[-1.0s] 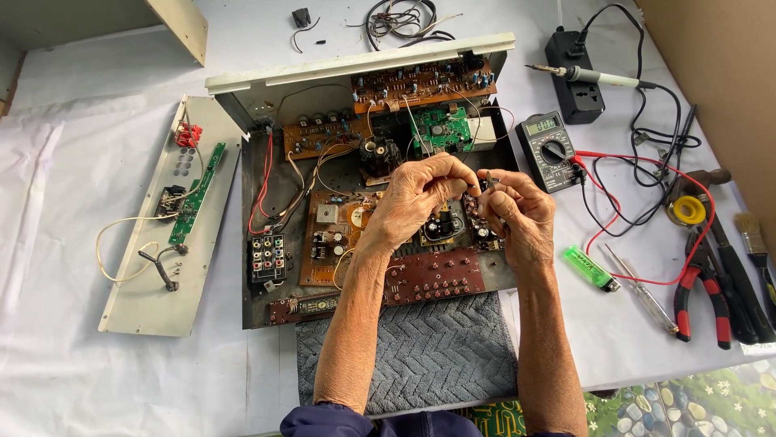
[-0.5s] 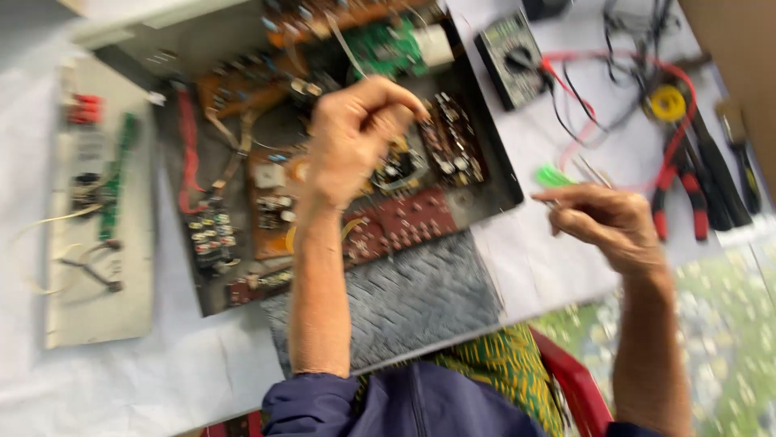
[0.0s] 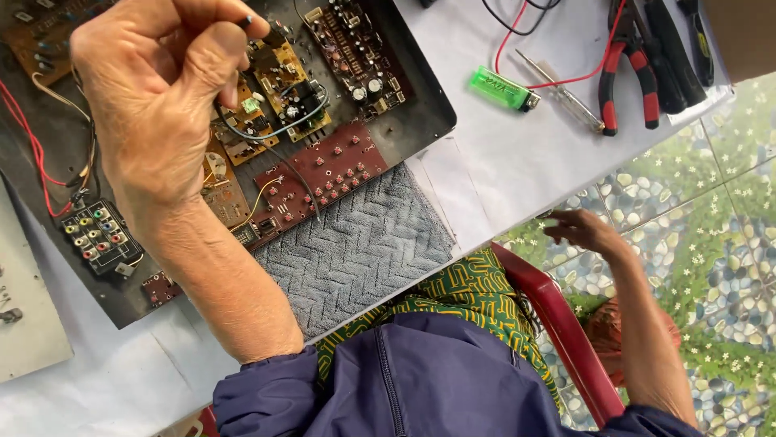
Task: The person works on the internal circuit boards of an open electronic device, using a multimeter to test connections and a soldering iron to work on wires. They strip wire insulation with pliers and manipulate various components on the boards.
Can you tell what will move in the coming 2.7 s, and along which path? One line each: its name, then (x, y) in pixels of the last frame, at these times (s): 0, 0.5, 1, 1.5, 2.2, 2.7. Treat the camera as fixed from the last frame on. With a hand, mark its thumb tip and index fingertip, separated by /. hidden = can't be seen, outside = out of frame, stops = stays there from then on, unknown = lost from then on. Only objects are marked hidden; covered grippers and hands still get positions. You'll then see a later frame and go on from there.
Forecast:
thin flat metal blade: (547, 216) (578, 250) (450, 133) (440, 159) stops
thin black wire: (249, 137) (236, 139) (208, 170) (211, 166) (132, 89) (101, 62)
left hand: (243, 15)/(247, 20) (224, 24)/(234, 25) (181, 18)/(189, 31) (153, 24)/(155, 34) (73, 9)/(71, 1) (71, 16)/(58, 7)
right hand: (547, 229)/(543, 224) (592, 257)/(578, 256) (453, 108)/(449, 96) (294, 215)/(287, 210) (46, 66)/(51, 36) outside

